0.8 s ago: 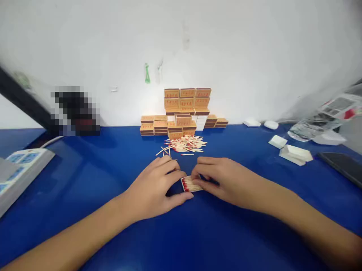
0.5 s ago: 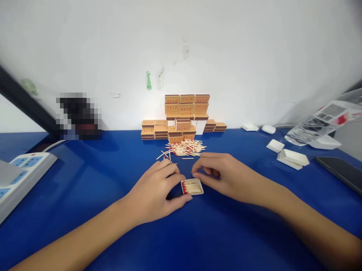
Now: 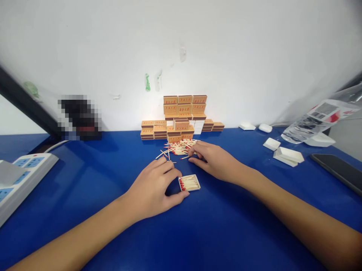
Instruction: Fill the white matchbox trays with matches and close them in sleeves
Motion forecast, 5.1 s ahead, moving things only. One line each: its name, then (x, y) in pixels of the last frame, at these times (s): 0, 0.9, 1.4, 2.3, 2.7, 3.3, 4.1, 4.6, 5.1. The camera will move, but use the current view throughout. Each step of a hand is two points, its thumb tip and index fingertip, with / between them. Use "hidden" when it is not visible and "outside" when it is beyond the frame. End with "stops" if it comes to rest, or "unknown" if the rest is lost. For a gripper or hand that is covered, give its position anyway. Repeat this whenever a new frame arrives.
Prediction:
red-tipped match: (186, 157) (190, 163) (190, 167) (188, 176) (189, 178) hidden hidden hidden hidden
red-tipped match: (173, 163) (173, 163) (173, 163) (173, 163) (173, 163) (173, 163) (173, 163) (183, 171) (186, 183)
left hand: (187, 192)/(181, 181) (182, 192)/(180, 181) (181, 196)/(179, 186) (182, 191)/(178, 186) (182, 190)/(181, 183) (181, 190)/(179, 186) (183, 196)/(182, 187) (181, 193)/(180, 184) (182, 192)/(178, 188)
right hand: (192, 157)/(192, 159) (196, 159)/(195, 164) (184, 161)/(184, 164) (193, 171)/(197, 177) (193, 176)/(196, 179) (192, 179)/(192, 182) (185, 164)/(186, 167) (189, 169)/(196, 173) (194, 184)/(200, 190)

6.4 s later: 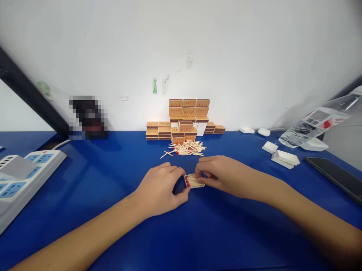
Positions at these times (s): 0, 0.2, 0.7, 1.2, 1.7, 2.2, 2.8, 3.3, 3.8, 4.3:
pair of red-tipped matches: (166, 154) (166, 154) (165, 155) (164, 154) (168, 157) (190, 165) (196, 183) (196, 185) hidden hidden
left hand: (187, 189)/(185, 182) (186, 188)/(183, 182) (189, 193)/(187, 184) (188, 192)/(187, 184) (188, 193)/(186, 185) (195, 195)/(180, 190) (194, 193)/(182, 189) (194, 189)/(188, 176) (193, 191)/(187, 179) (192, 191)/(188, 176)
right hand: (200, 177)/(203, 183) (199, 175)/(202, 181) (168, 154)/(168, 154) (168, 155)/(169, 157) (170, 161)/(170, 159) (182, 161)/(192, 167) (194, 171)/(200, 178) (204, 171)/(200, 173) (201, 186)/(203, 189) (194, 171)/(201, 177)

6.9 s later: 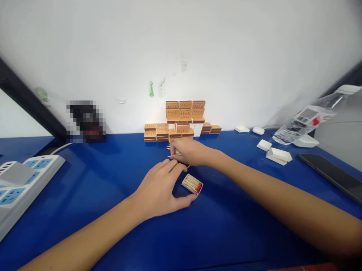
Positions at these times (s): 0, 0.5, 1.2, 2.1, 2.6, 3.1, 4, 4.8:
red-tipped match: (187, 167) (190, 166) (190, 165) (194, 184) hidden hidden hidden hidden
red-tipped match: hidden (185, 160) (185, 160) (185, 160) (185, 160) (185, 160) (184, 160) (191, 181)
left hand: (193, 196)/(186, 178) (191, 191)/(189, 179) (192, 192)/(187, 180) (199, 197)/(194, 175) (200, 200)/(186, 182) (200, 200)/(186, 182) (197, 198)/(185, 182) (191, 192)/(184, 182)
right hand: (172, 156)/(175, 157) (195, 172)/(201, 176) (193, 165)/(193, 167) (200, 180)/(203, 185) (194, 182)/(198, 186) (194, 178)/(195, 181) (191, 160)/(189, 162) (197, 176)/(198, 180)

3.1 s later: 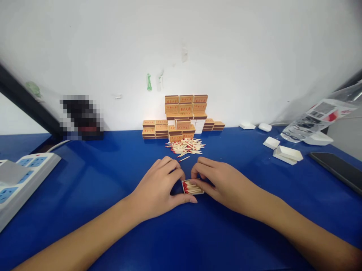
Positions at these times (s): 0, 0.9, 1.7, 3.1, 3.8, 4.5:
white matchbox tray filled with matches: (193, 187) (192, 187) (192, 184) (191, 182) (195, 178) (195, 178)
orange matchbox sleeve: (209, 120) (209, 120) (209, 120) (209, 120) (211, 120) (183, 175)
red-tipped match: (184, 159) (184, 158) (190, 181) hidden hidden hidden
left hand: (200, 203)/(185, 183) (197, 200)/(184, 182) (190, 193)/(183, 183) (190, 191)/(184, 180) (182, 174)/(185, 157) (188, 174)/(184, 161)
right hand: (194, 179)/(195, 182) (190, 159)/(189, 160) (197, 177)/(198, 180) (193, 182)/(193, 186) (209, 120)/(219, 124) (191, 163)/(200, 169)

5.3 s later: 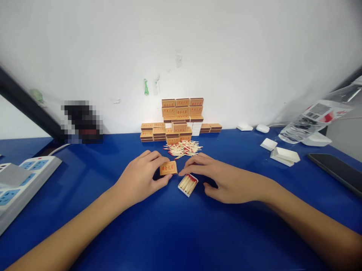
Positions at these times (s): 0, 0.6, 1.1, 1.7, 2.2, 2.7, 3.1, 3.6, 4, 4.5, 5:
white matchbox tray filled with matches: (188, 184) (190, 169) (191, 158) (193, 156) hidden hidden hidden hidden hidden hidden hidden
orange matchbox sleeve: (169, 168) (171, 167) (174, 162) (177, 160) (177, 156) (147, 132) (146, 132) (146, 127) stops
white matchbox tray: (245, 127) (245, 127) (245, 127) (245, 127) (245, 127) (245, 127) (245, 127) (245, 127) (245, 127) (245, 128) (180, 174)
left hand: (171, 173)/(170, 165) (173, 174)/(177, 162) (175, 173)/(178, 156) (177, 170)/(177, 152) (177, 166)/(173, 146) (150, 138)/(145, 127) (146, 132)/(142, 128) (159, 144)/(159, 144) (164, 157)/(165, 158) (165, 157)/(167, 158) (188, 188)/(179, 169)
right hand: (208, 187)/(181, 180) (195, 176)/(186, 166) (193, 163)/(189, 153) (193, 160)/(189, 149) (186, 177)/(184, 147) (191, 167)/(185, 153) (196, 165)/(189, 160) (213, 142)/(210, 143) (250, 119)/(250, 123) (242, 127)/(246, 130) (181, 169)/(186, 178)

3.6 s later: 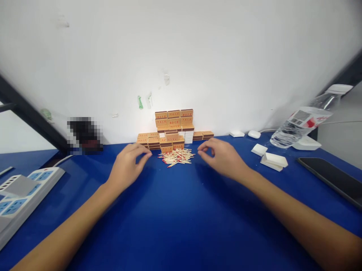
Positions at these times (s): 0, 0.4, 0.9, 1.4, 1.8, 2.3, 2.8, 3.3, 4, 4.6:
white matchbox tray: (237, 134) (237, 134) (236, 136) (170, 181) (168, 181) (169, 182) (169, 182) (172, 183) stops
small bunch of red-tipped matches: hidden hidden hidden hidden (183, 156) (185, 157) (186, 158) (193, 158) (176, 177) (174, 186)
left hand: (151, 154)/(152, 154) (155, 166)/(157, 166) (156, 166)/(158, 167) (177, 195)/(170, 177) (169, 188)/(168, 174) (166, 189)/(165, 182) (166, 189)/(165, 181) (170, 190)/(169, 182) (172, 190)/(171, 179) (173, 192)/(171, 182)
right hand: (201, 151)/(199, 152) (236, 128)/(238, 131) (232, 135)/(236, 138) (170, 177)/(174, 185) (186, 156)/(189, 154) (187, 159)/(189, 156) (187, 161)/(192, 161) (194, 159)/(199, 161) (180, 178)/(181, 180) (179, 181)/(180, 184)

